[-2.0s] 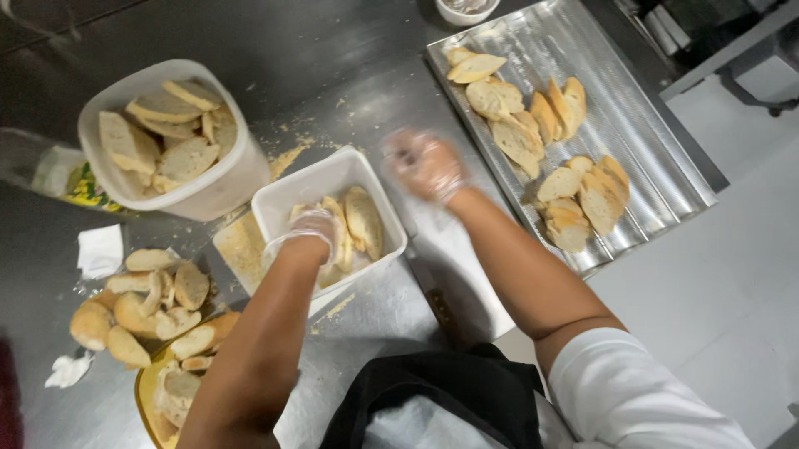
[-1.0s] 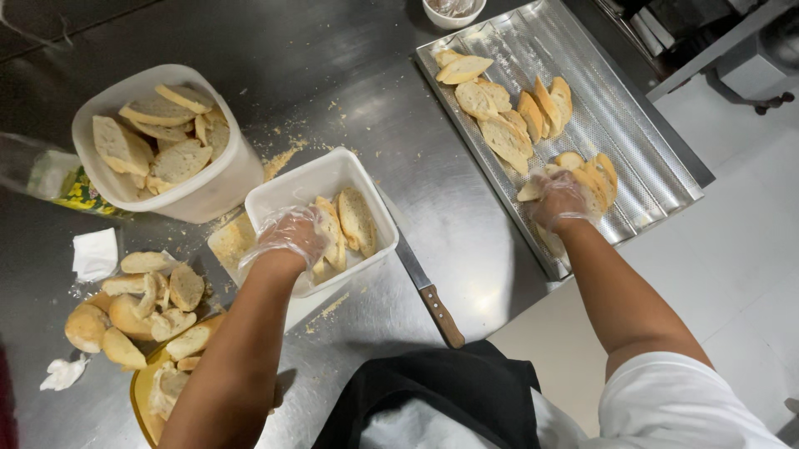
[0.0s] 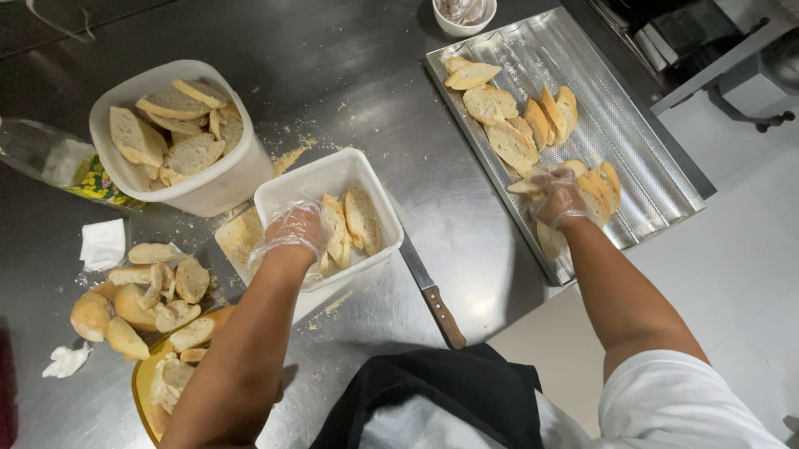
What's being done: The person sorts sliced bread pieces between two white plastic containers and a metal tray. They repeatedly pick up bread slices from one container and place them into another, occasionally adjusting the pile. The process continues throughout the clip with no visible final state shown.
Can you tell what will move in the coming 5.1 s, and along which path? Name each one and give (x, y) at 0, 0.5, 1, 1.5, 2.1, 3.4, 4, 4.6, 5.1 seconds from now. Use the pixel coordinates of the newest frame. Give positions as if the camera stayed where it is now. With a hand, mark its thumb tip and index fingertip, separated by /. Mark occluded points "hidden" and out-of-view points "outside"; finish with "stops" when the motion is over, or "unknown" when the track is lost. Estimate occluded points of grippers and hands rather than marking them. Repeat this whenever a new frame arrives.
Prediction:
bunch of bread slices: (539, 203) (439, 152) (273, 203) (273, 197) (317, 217) (328, 232) (328, 232) hidden hidden
bunch of bread slices: (599, 190) (599, 190) (599, 190) (599, 190) (599, 190) (561, 182) (588, 189) (375, 171) (278, 223)
left hand: (317, 224)/(318, 211) (397, 207)/(365, 154) (286, 209)/(253, 178) (279, 206)/(253, 178) (302, 218)/(285, 201) (296, 217)/(279, 197) (269, 218)/(258, 204) (375, 231)/(326, 163) (287, 220)/(260, 208)
right hand: (529, 203)/(528, 189) (432, 143)/(440, 109) (354, 177)/(358, 165) (335, 270)/(326, 268) (340, 175)/(329, 156) (551, 200)/(562, 187) (575, 191)/(587, 186) (394, 147)/(396, 143) (333, 214)/(323, 198)

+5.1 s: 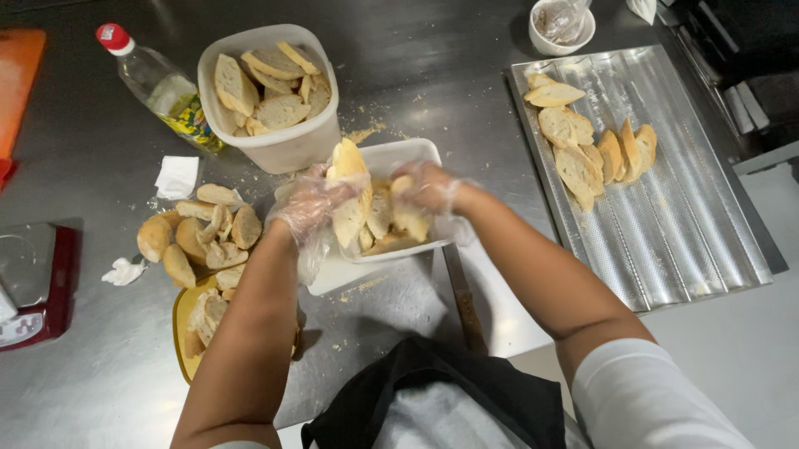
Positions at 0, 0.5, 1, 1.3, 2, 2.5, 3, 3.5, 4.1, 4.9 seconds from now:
bunch of bread slices: (351, 190) (339, 175) (385, 184) (388, 181) (387, 188) (383, 187) (381, 191) (396, 202) (396, 202) hidden
bunch of pale bread slices: (579, 173) (579, 173) (579, 173) (579, 173) (579, 173) (579, 173) (579, 173) (554, 155) (586, 165) (378, 196)
left hand: (359, 189)/(334, 173) (342, 169)/(341, 164) (388, 184)/(366, 169) (395, 179)/(381, 174) (370, 196)/(362, 174) (382, 199)/(372, 183) (367, 196)/(359, 163) (384, 198)/(374, 169) (376, 189)/(369, 171) (371, 191)/(342, 157)
right hand: (399, 195)/(392, 177) (378, 161)/(367, 172) (414, 180)/(415, 163) (400, 177)/(399, 157) (400, 197)/(398, 195) (389, 192)/(392, 189) (394, 185)/(396, 153) (552, 153)/(573, 142) (580, 188)/(581, 182) (406, 190)/(408, 164)

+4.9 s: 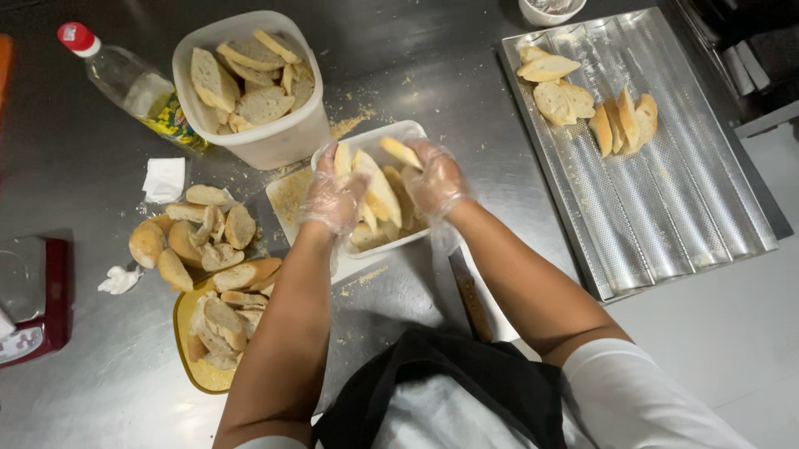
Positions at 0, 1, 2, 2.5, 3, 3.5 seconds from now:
bunch of pale bread slices: (376, 181) (374, 177) (392, 202) stops
bunch of golden-crusted bread slices: (624, 123) (624, 123) (622, 96) (621, 121) (467, 131) (410, 167)
left hand: (368, 176)/(336, 142) (364, 153)/(351, 137) (383, 170)/(362, 133) (351, 154)/(341, 139) (395, 145)/(380, 118) (350, 194)/(342, 170)
right hand: (405, 172)/(406, 144) (413, 207)/(405, 207) (576, 126)/(636, 81) (615, 130)/(649, 116) (505, 149)/(471, 111) (434, 164)/(414, 158)

